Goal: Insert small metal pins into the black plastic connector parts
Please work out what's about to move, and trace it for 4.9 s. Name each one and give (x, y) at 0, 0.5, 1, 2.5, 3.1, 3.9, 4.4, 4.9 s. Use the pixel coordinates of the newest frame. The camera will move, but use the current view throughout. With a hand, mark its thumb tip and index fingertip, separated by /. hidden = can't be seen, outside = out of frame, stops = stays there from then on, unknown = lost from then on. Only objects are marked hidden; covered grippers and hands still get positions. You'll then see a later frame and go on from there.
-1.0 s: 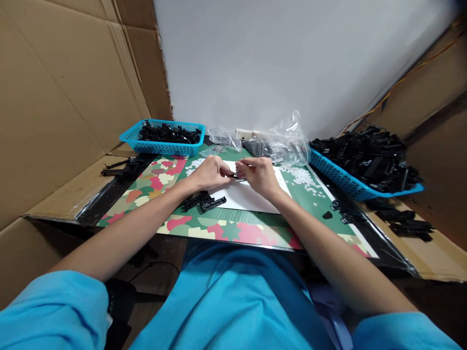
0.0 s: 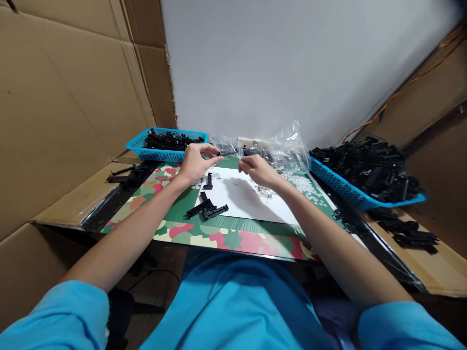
black plastic connector part: (227, 154) (220, 155) (229, 168) (228, 168) (228, 178) stops
left hand: (225, 158)/(220, 155) (222, 156)/(219, 153) (229, 171)/(229, 165) (232, 164)/(229, 166) (237, 173)/(232, 174) (239, 174)/(232, 177) (236, 170)/(229, 177) (236, 183)/(231, 179)
right hand: (240, 162)/(241, 172) (227, 180)/(226, 180) (240, 174)/(242, 176) (230, 165)/(232, 171) (239, 178)/(242, 181) (238, 176)/(239, 178) (237, 176)/(238, 179) (241, 174)/(240, 176)

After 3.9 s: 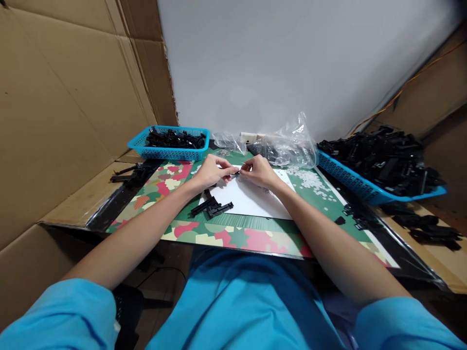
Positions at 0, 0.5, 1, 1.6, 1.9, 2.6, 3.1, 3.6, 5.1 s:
left hand: (243, 170)/(235, 173) (240, 165)/(233, 174) (240, 179)/(235, 175) (235, 174)/(236, 171) (238, 178)/(238, 176) (237, 176)/(236, 181) (236, 175)/(237, 177) (236, 177)/(238, 178) (236, 170)/(239, 170)
right hand: (242, 172)/(243, 174) (241, 172)/(242, 175) (245, 169)/(243, 172) (246, 170)/(246, 172) (247, 171)/(247, 173) (245, 170)/(244, 172) (243, 171)/(245, 173) (242, 156)/(245, 165) (251, 149)/(245, 155)

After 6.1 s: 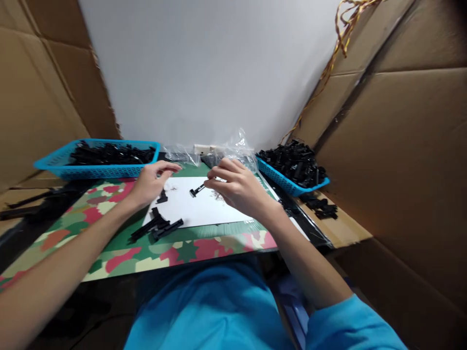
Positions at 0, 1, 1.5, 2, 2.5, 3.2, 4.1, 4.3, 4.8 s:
black plastic connector part: (198, 190) (318, 178) hidden hidden hidden hidden hidden hidden hidden
black plastic connector part: (162, 195) (162, 195) (165, 198) (150, 183) (184, 172) (187, 176) (190, 180) (190, 180) (193, 173)
left hand: (175, 171)/(181, 171) (157, 186)/(163, 184) (168, 196)/(173, 199) (163, 184)/(162, 185) (187, 167)/(184, 168) (188, 180)/(189, 173) (189, 181)/(192, 176) (190, 180)/(190, 180) (196, 180)/(195, 187)
right hand: (216, 185)/(206, 191) (324, 190)/(321, 180) (241, 175)/(237, 177) (213, 192)/(212, 193) (211, 196)/(210, 197) (207, 190)/(204, 192) (207, 187)/(209, 190) (205, 186)/(208, 190) (193, 175)/(195, 178)

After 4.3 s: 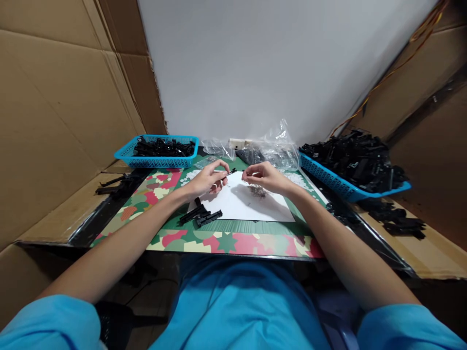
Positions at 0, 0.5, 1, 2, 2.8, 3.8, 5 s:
black plastic connector part: (229, 173) (233, 166) (229, 168) (232, 174) (235, 163) (237, 164) (233, 179)
left hand: (229, 173)/(229, 172) (237, 173)/(234, 180) (234, 175)/(233, 181) (230, 183)/(231, 187) (233, 169)/(236, 155) (235, 172)/(243, 161) (234, 172)/(239, 167)
right hand: (244, 179)/(246, 183) (234, 168)/(234, 171) (238, 167)/(236, 172) (236, 179)/(234, 183) (241, 173)/(236, 176) (239, 176)/(237, 182) (240, 177)/(236, 180)

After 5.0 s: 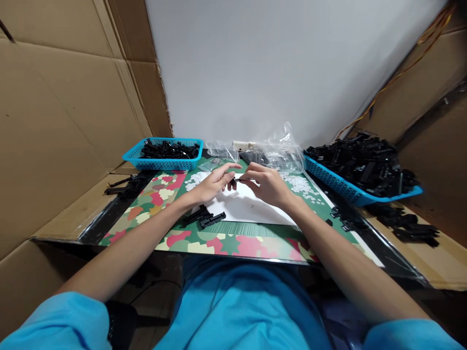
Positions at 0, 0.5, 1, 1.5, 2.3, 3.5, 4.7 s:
black plastic connector part: (236, 181) (237, 189) (238, 195) (239, 195) (237, 195) (235, 194) (215, 164)
left hand: (238, 174)/(243, 169) (235, 192)/(233, 188) (233, 199)/(234, 196) (234, 199)/(233, 195) (234, 199)/(231, 200) (234, 198)/(230, 198) (218, 167)/(216, 164)
right hand: (244, 179)/(240, 182) (242, 182)/(241, 189) (235, 175)/(237, 188) (232, 177)/(237, 189) (232, 175)/(239, 189) (233, 179)/(236, 195) (231, 189)/(232, 190)

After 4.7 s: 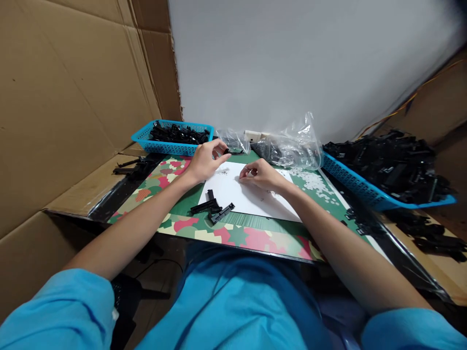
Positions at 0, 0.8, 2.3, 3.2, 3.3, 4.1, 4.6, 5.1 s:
black plastic connector part: (227, 152) (241, 170) (239, 177) (239, 173) (239, 173) (237, 170) (237, 171) (235, 167)
left hand: (230, 155)/(227, 151) (234, 167)/(237, 165) (240, 168)/(241, 166) (237, 165)/(239, 161) (237, 165)/(239, 161) (236, 162)/(239, 158) (236, 160)/(239, 156) (234, 157)/(236, 155)
right hand: (242, 179)/(242, 181) (254, 170)/(254, 171) (246, 193)/(245, 192) (249, 189)/(248, 183) (248, 188)/(250, 183) (247, 184)/(246, 185) (246, 183)/(246, 185) (243, 179)/(241, 181)

